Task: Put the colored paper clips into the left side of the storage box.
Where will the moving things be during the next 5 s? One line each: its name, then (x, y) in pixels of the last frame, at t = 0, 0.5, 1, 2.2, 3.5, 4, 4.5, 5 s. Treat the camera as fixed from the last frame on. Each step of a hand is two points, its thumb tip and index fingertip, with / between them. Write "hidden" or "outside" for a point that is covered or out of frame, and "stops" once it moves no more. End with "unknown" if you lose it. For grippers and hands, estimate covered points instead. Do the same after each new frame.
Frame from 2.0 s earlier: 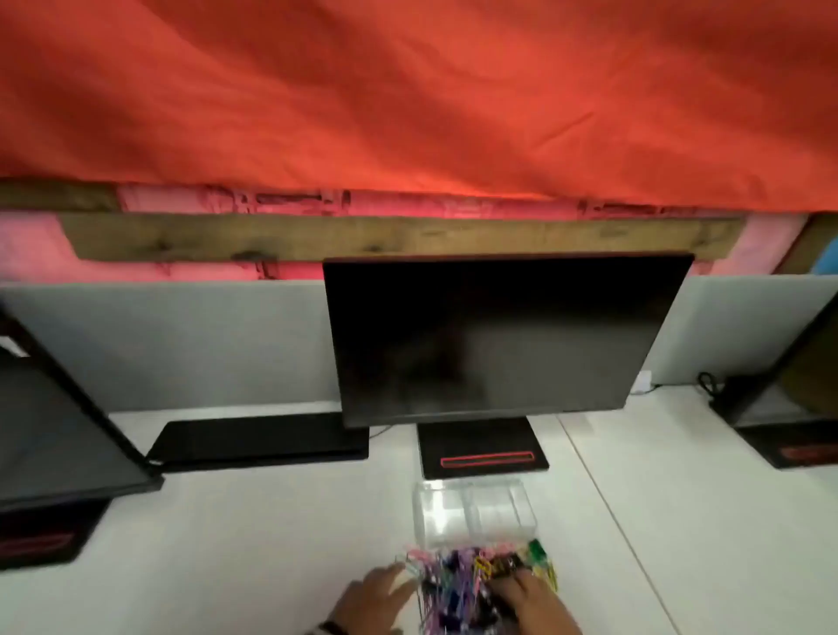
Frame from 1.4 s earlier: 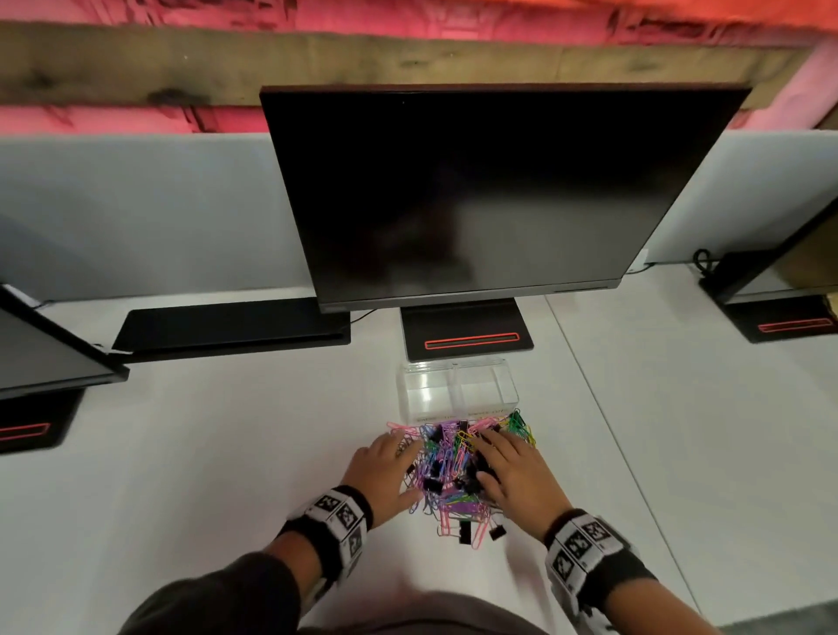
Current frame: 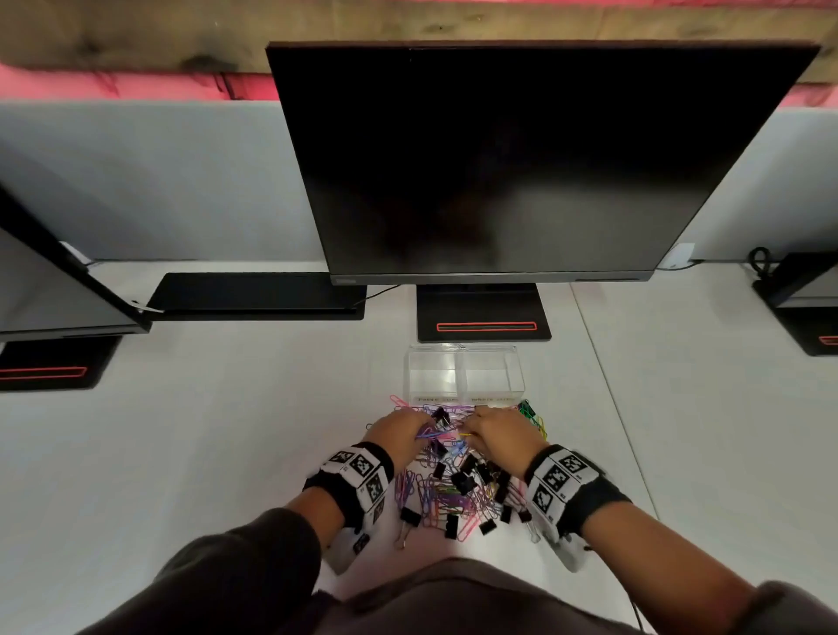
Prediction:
bunch of pink and blue paper clips: hidden (401, 392) (389, 385) (433, 381) (433, 381) (433, 381) (433, 381) hidden
bunch of pink paper clips: hidden hidden hidden hidden hidden (507, 424) (517, 436) (499, 389)
left hand: (427, 436)/(434, 426) (410, 394)/(416, 395) (399, 379)/(403, 380) (403, 404)/(403, 393) (420, 449)/(408, 438) (412, 404)/(415, 408) (433, 413)/(413, 426) (417, 396)/(417, 404)
right hand: (466, 433)/(461, 427) (499, 395)/(490, 397) (483, 391)/(474, 400) (531, 455)/(526, 430) (501, 451)/(507, 431) (516, 439)/(507, 429) (523, 437)/(518, 424) (500, 378)/(489, 376)

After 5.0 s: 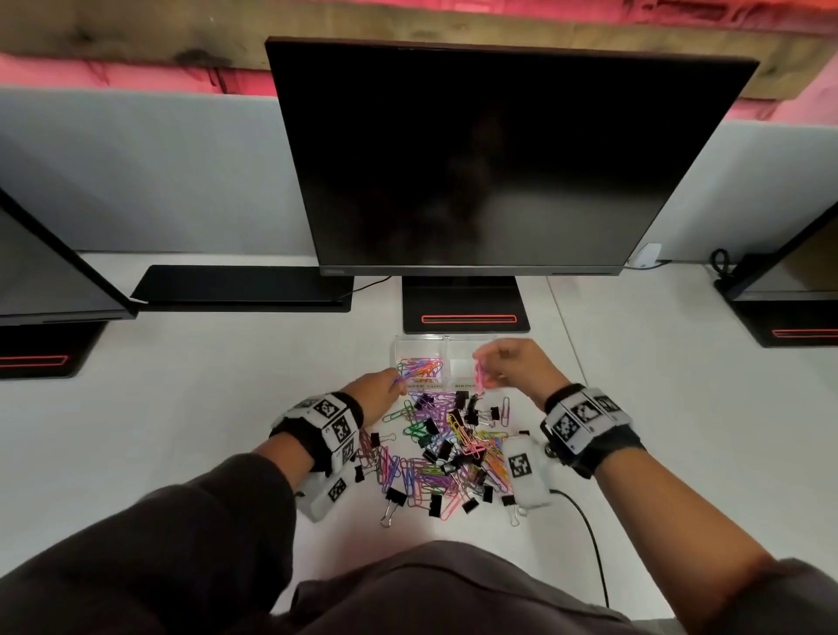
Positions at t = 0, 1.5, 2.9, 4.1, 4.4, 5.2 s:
bunch of blue paper clips: hidden hidden (391, 360) (420, 364) (420, 364) hidden
left hand: (402, 379)/(402, 389) (433, 474)/(418, 423) (386, 357)/(394, 349) (403, 424)/(408, 395) (418, 434)/(411, 402) (418, 433)/(412, 418)
right hand: (481, 361)/(472, 359) (480, 467)/(486, 431) (479, 387)/(477, 387) (475, 422)/(458, 403) (479, 426)/(462, 415) (457, 430)/(449, 411)

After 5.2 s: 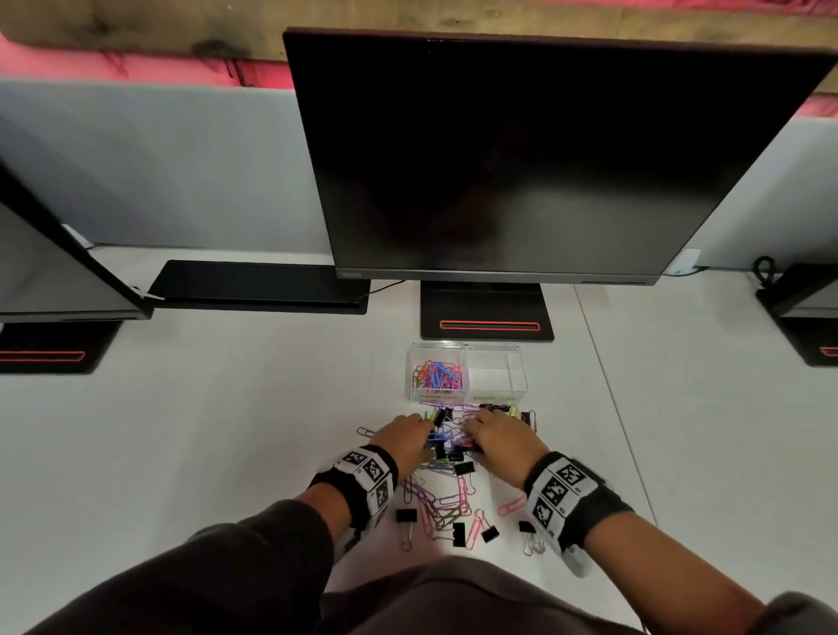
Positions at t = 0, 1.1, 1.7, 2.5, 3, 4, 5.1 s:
green paper clip: hidden hidden hidden hidden (412, 414) (431, 343) (377, 383)
left hand: (433, 446)/(428, 429) (414, 426)/(415, 391) (374, 442)/(395, 435) (403, 466)/(389, 456) (416, 415)/(401, 422) (430, 347)/(414, 351) (381, 401)/(370, 368)
right hand: (474, 445)/(466, 424) (504, 435)/(493, 435) (505, 423)/(501, 430) (477, 454)/(475, 422) (496, 414)/(497, 425) (463, 346)/(451, 347) (521, 461)/(519, 448)

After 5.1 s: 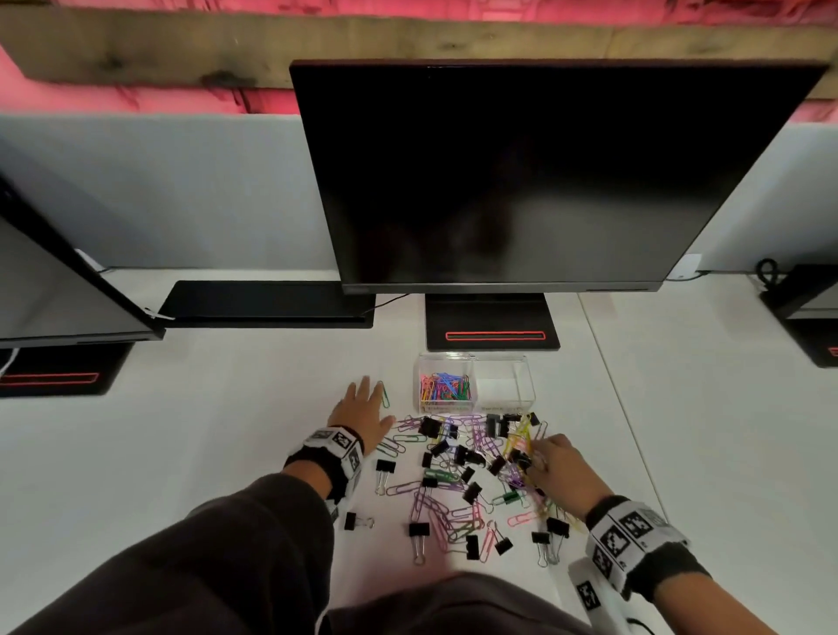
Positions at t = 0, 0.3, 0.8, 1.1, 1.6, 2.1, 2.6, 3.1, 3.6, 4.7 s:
bunch of green and yellow paper clips: hidden hidden hidden hidden (557, 504) (557, 504) (539, 477) (558, 457) (538, 533) (523, 461)
left hand: (390, 414)/(378, 382) (413, 465)/(406, 413) (409, 454)/(399, 427) (405, 445)/(408, 437) (395, 418)/(404, 418) (403, 452)/(405, 470) (429, 492)/(411, 479) (408, 455)/(416, 449) (429, 503)/(410, 475) (427, 457)/(430, 457)
right hand: (532, 471)/(529, 458) (499, 471)/(493, 427) (508, 454)/(533, 431) (505, 451)/(508, 453) (542, 426)/(533, 424) (563, 484)/(567, 484) (525, 484)/(545, 497) (567, 461)/(548, 461) (531, 551)/(518, 520) (526, 468)/(506, 455)

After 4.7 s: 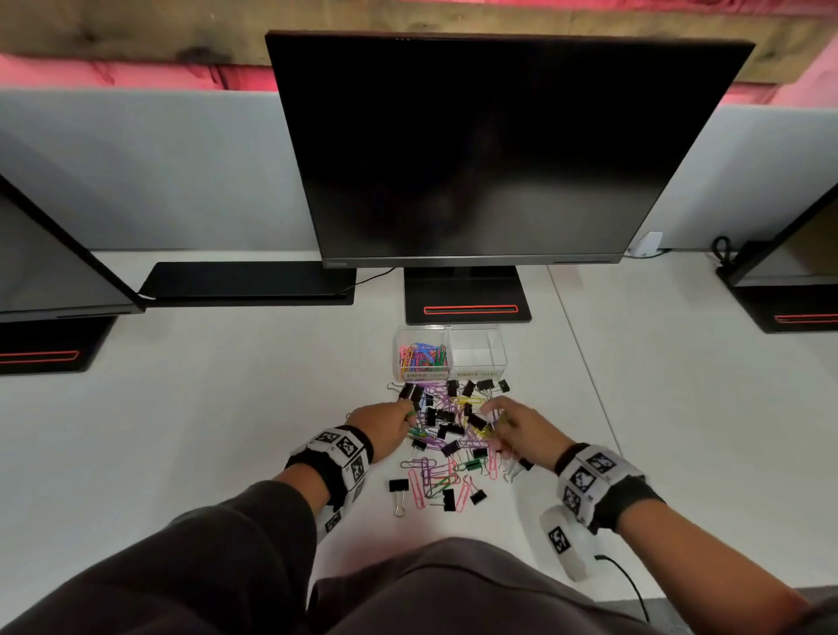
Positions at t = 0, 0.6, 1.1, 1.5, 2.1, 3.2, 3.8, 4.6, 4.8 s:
bunch of green and yellow paper clips: (495, 419) (489, 428) (505, 395) (487, 391) hidden (423, 349) (423, 349) hidden hidden
left hand: (406, 417)/(409, 419) (429, 440)/(419, 415) (411, 417)/(403, 414) (391, 405)/(395, 393) (354, 361)/(368, 348) (378, 426)/(378, 404) (366, 418)/(363, 418) (408, 414)/(396, 404) (401, 417)/(392, 418)
right hand: (498, 424)/(480, 414) (477, 436)/(485, 423) (497, 392)/(502, 407) (486, 386)/(491, 400) (416, 340)/(414, 333) (502, 415)/(504, 416) (509, 412)/(509, 416) (492, 421)/(503, 414) (498, 415)/(499, 419)

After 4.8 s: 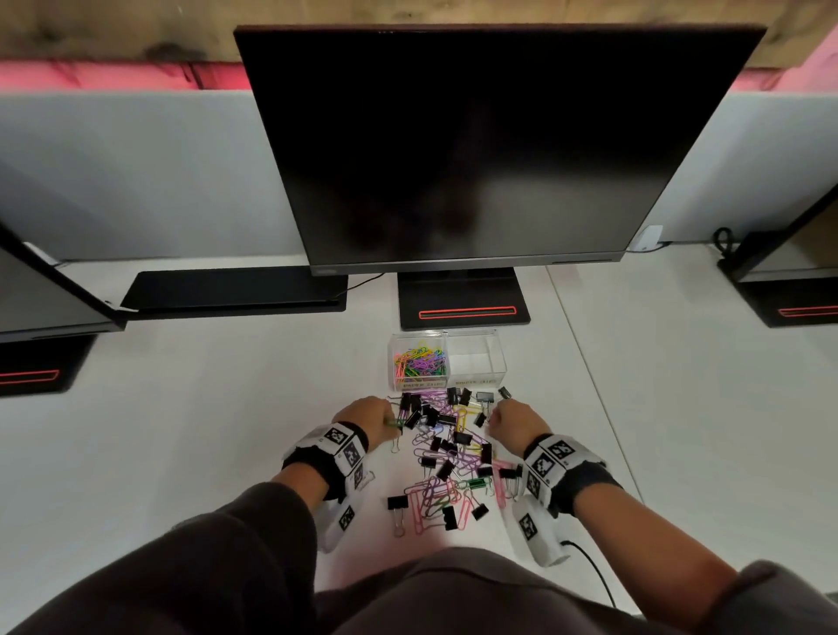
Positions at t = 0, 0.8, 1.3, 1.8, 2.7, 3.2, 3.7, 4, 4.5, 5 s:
pile of colored paper clips and black binder clips: (449, 448) (449, 448) (445, 447) (451, 445) (445, 439) (444, 434) (437, 428) stops
left hand: (398, 430)/(390, 431) (378, 420)/(392, 424) (422, 529)/(425, 498) (426, 481)/(419, 480) (428, 485)/(411, 461) (404, 453)/(406, 454) (399, 444)/(416, 424) (436, 462)/(409, 474) (443, 496)/(442, 465) (423, 446)/(426, 441)
right hand: (498, 424)/(500, 430) (484, 420)/(487, 410) (494, 412)/(495, 413) (521, 429)/(543, 445) (492, 481)/(508, 471) (518, 450)/(520, 459) (465, 470)/(460, 469) (472, 471)/(485, 484) (490, 494)/(465, 480) (467, 481)/(468, 483)

